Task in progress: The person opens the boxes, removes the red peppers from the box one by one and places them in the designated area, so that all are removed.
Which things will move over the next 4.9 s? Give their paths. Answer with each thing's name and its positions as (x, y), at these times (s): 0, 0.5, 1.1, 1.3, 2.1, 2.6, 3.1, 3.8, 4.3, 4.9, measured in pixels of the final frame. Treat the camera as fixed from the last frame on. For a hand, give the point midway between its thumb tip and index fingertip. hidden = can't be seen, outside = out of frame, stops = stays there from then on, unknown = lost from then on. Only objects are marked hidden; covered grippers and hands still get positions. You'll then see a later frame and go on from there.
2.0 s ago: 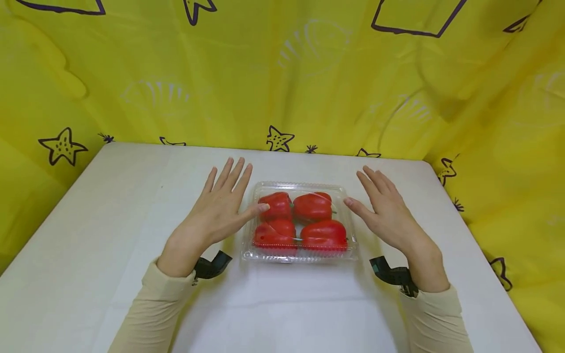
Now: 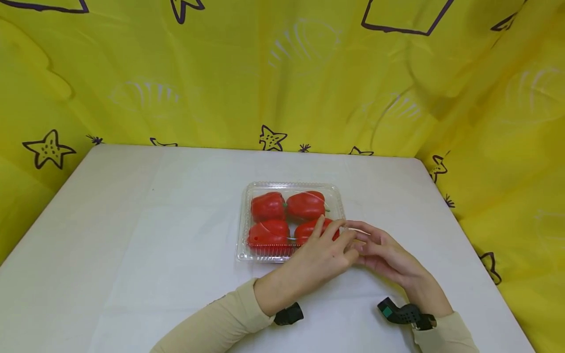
left hand: (354, 255) (352, 249) (354, 247) (355, 246) (343, 240) (295, 242) (265, 233) (262, 229) (261, 229) (254, 226)
right hand: (354, 237) (355, 238) (353, 238) (352, 237) (352, 233) (354, 228) (354, 228) (349, 222) stops

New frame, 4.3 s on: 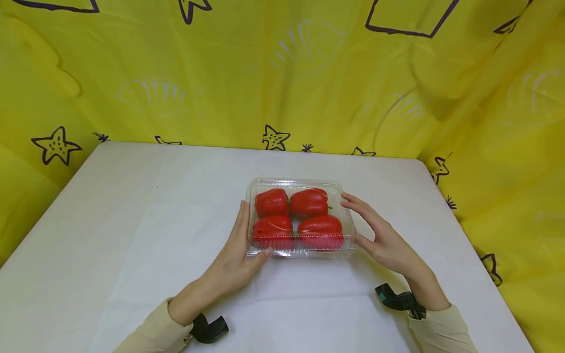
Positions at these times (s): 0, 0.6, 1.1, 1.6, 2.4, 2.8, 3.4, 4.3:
clear plastic clamshell box: (298, 217) (299, 216) (299, 214) (300, 210) (299, 199) (297, 202) (297, 210) (297, 207)
left hand: (264, 227) (257, 224) (254, 221) (260, 222) (262, 230) (261, 235) (262, 239) (269, 230)
right hand: (350, 222) (349, 222) (351, 215) (355, 190) (356, 176) (349, 184) (343, 193) (346, 195)

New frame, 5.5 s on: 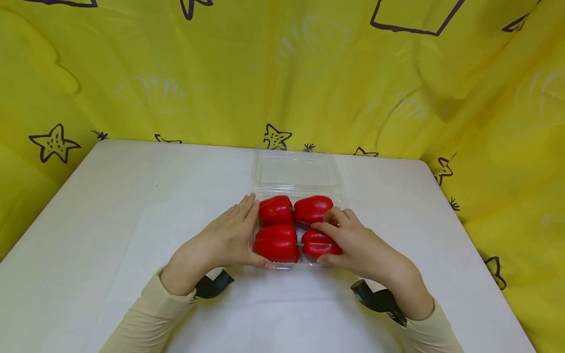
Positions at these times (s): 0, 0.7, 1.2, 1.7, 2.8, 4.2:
red bell pepper: (324, 244) (322, 243) (323, 241) (328, 241) (339, 231) (369, 195)
right hand: (320, 245) (319, 245) (324, 243) (327, 242) (343, 230) (374, 195)

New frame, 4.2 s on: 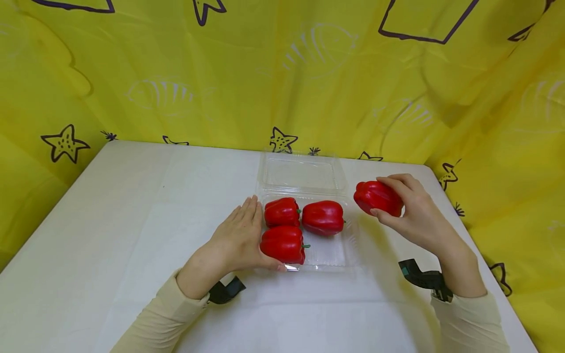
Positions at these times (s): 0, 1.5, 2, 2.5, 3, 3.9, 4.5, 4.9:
red bell pepper: (379, 198) (371, 186) (367, 188) (366, 188) (372, 191) (376, 192) stops
right hand: (381, 199) (373, 185) (369, 186) (369, 186) (374, 189) (372, 190) (353, 194) (330, 217)

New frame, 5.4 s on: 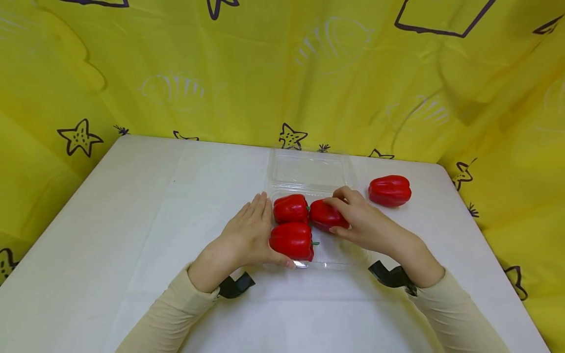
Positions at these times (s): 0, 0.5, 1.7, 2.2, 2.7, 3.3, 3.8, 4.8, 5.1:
red bell pepper: (331, 216) (333, 217) (333, 219) (334, 217) (336, 212) (343, 204) (359, 197) (383, 193) (389, 192)
right hand: (332, 218) (334, 219) (335, 218) (336, 216) (339, 212) (347, 206) (363, 199) (387, 194) (393, 193)

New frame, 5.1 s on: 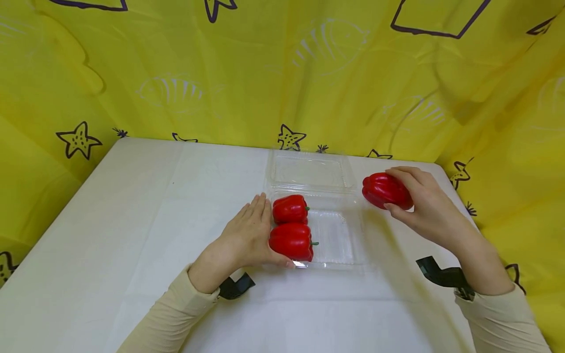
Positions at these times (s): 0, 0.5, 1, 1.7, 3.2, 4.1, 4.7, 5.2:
red bell pepper: (388, 191) (401, 189) (411, 189) (433, 188) (426, 194) (428, 193) stops
right hand: (391, 192) (404, 188) (415, 190) (440, 188) (432, 192) (429, 185) (401, 185) (370, 197)

